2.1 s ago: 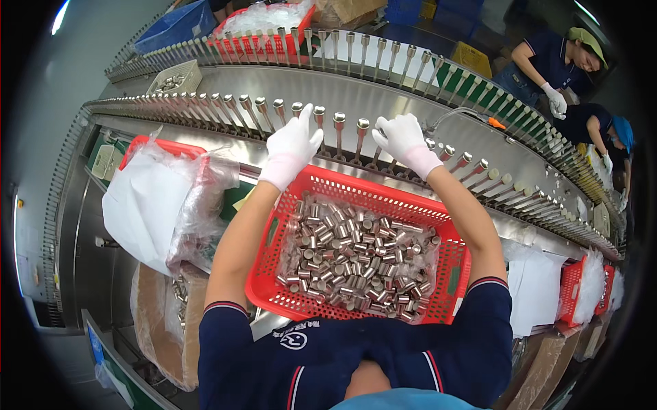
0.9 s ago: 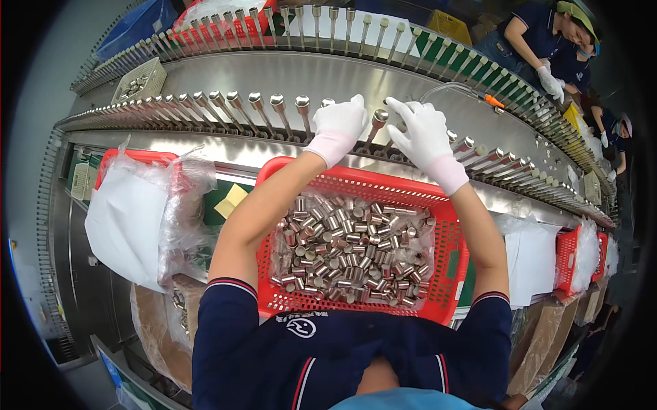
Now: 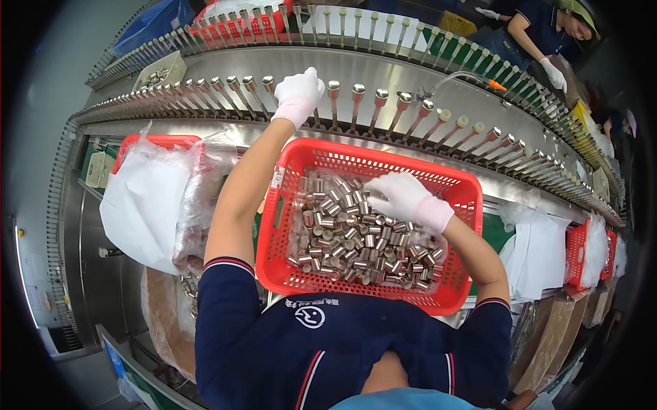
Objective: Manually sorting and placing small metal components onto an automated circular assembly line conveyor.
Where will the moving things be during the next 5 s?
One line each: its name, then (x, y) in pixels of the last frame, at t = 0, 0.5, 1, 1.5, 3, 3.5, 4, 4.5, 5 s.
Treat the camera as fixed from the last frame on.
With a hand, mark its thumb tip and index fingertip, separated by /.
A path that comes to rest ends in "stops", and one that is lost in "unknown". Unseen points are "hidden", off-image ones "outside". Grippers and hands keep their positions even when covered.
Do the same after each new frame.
left hand: (320, 83)/(308, 83) (365, 94)/(356, 94) (357, 212)/(348, 206) (397, 84)/(387, 85) (352, 194)/(342, 187) (339, 90)/(330, 88) (360, 236)/(350, 228) (321, 86)/(310, 82) (365, 155)/(364, 146)
right hand: (372, 199)/(372, 185) (375, 104)/(382, 100) (403, 94)/(414, 97) (394, 198)/(392, 193) (357, 100)/(367, 97) (368, 210)/(373, 199) (333, 89)/(339, 82) (373, 93)/(382, 95) (340, 89)/(348, 81)

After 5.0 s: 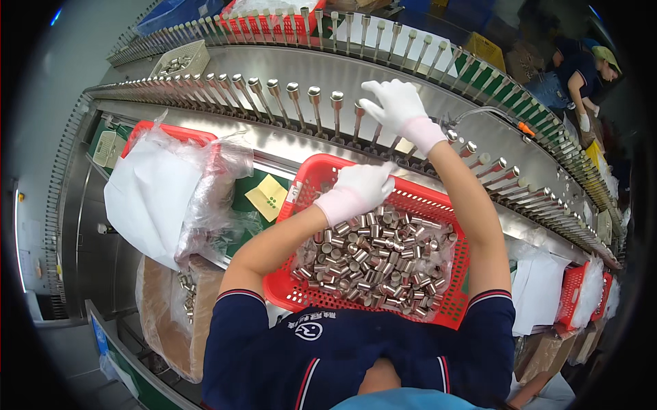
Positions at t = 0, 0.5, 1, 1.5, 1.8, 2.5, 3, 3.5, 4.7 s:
left hand: (386, 176)/(386, 167) (305, 93)/(292, 92) (375, 126)/(361, 125) (334, 101)/(321, 91) (363, 104)/(353, 103) (409, 191)/(405, 185) (350, 114)/(340, 103) (404, 214)/(389, 205) (368, 243)/(357, 235)
right hand: (370, 105)/(378, 97) (399, 121)/(408, 124) (365, 107)/(373, 98) (362, 197)/(378, 191) (387, 223)/(390, 211) (390, 92)/(389, 80) (362, 112)/(369, 107) (373, 97)/(379, 84) (375, 114)/(379, 106)

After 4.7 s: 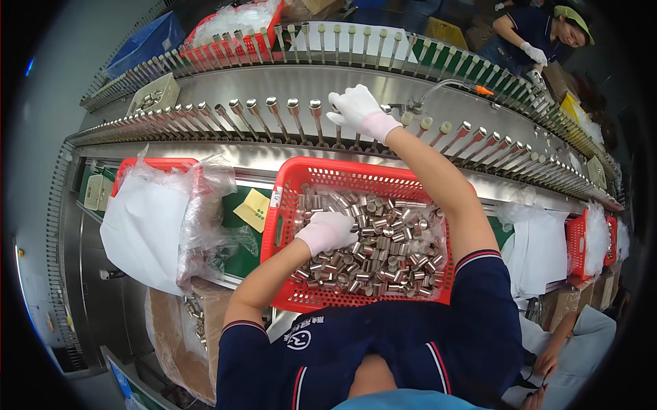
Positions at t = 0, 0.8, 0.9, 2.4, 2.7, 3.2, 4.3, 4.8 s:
left hand: (355, 233)/(344, 229) (347, 210)/(347, 203) (346, 204)/(348, 200) (314, 131)/(313, 113) (363, 101)/(352, 97) (379, 186)/(366, 184) (315, 87)/(303, 86) (355, 224)/(347, 215)
right hand: (336, 111)/(339, 103) (399, 121)/(404, 117) (403, 112)/(407, 109) (374, 112)/(380, 112) (406, 149)/(409, 147) (440, 117)/(438, 109) (370, 173)/(375, 170) (384, 236)/(389, 231)

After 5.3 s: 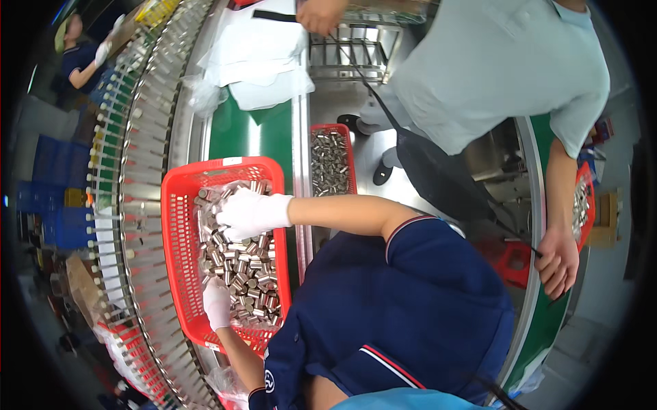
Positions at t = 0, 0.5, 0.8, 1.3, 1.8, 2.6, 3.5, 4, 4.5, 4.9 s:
small silver metal cap: hidden hidden (291, 254) (332, 244) (329, 252) hidden hidden hidden hidden hidden
left hand: (220, 287)/(223, 286) (228, 322)/(225, 308) (280, 261)/(289, 248) (325, 244)/(340, 237) (321, 250)/(334, 245) (313, 257)/(323, 251) (313, 269)/(322, 260) (309, 276)/(317, 266) (304, 267)/(315, 257) (292, 245)/(306, 234)
right hand: (233, 232)/(235, 224) (179, 226)/(193, 222) (232, 149)/(245, 143) (508, 236)/(499, 210) (414, 292)/(426, 273) (485, 281)/(492, 293) (414, 267)/(416, 251) (406, 232)/(409, 213) (439, 193)/(442, 185) (334, 242)/(335, 227)

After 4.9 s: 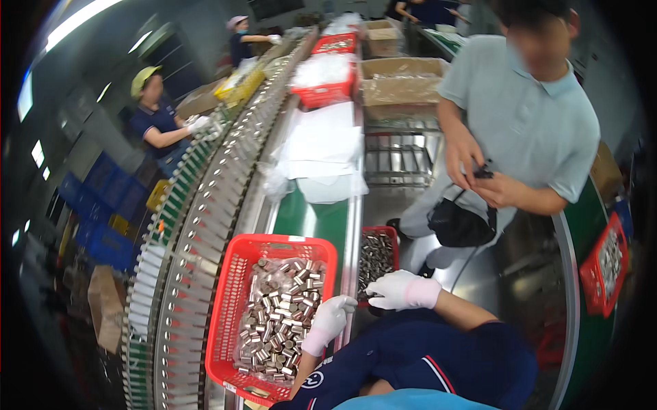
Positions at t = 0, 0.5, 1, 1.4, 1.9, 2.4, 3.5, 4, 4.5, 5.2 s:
small silver metal cap: hidden hidden hidden hidden hidden hidden hidden (424, 243) (441, 226) hidden
left hand: (337, 308)/(351, 300) (318, 309)/(324, 305) (320, 311)/(326, 307) (318, 313)/(326, 307) (320, 312)/(326, 307) (321, 313)/(327, 307) (319, 312)/(326, 305) (307, 302)/(315, 297) (312, 302)/(320, 294) (311, 300)/(313, 296)
right hand: (375, 300)/(376, 293) (321, 255)/(318, 236) (328, 247)/(319, 237) (328, 245)/(319, 236) (329, 245)/(320, 236) (329, 246)/(320, 237) (337, 249)/(333, 244) (416, 239)/(420, 242) (435, 225)/(439, 227) (253, 237)/(247, 237)

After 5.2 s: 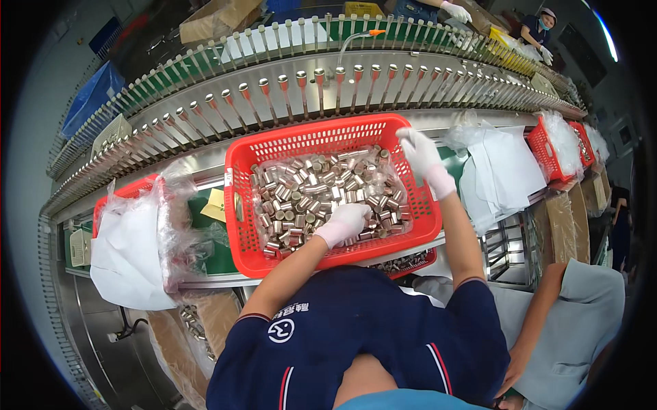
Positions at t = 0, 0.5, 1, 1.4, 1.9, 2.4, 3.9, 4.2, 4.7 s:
left hand: (363, 220)/(367, 220) (352, 218)/(357, 218) (348, 206)/(353, 204) (335, 174)/(340, 172) (332, 198)/(341, 195) (335, 211)/(344, 206) (294, 204)/(288, 203) (225, 119)/(214, 114) (293, 132)/(284, 136)
right hand: (408, 141)/(405, 133) (415, 73)/(421, 74) (451, 69)/(456, 72) (366, 168)/(358, 163) (372, 57)/(382, 59) (380, 61)/(387, 62) (281, 89)/(281, 80) (282, 76)/(292, 73) (318, 188)/(319, 183)

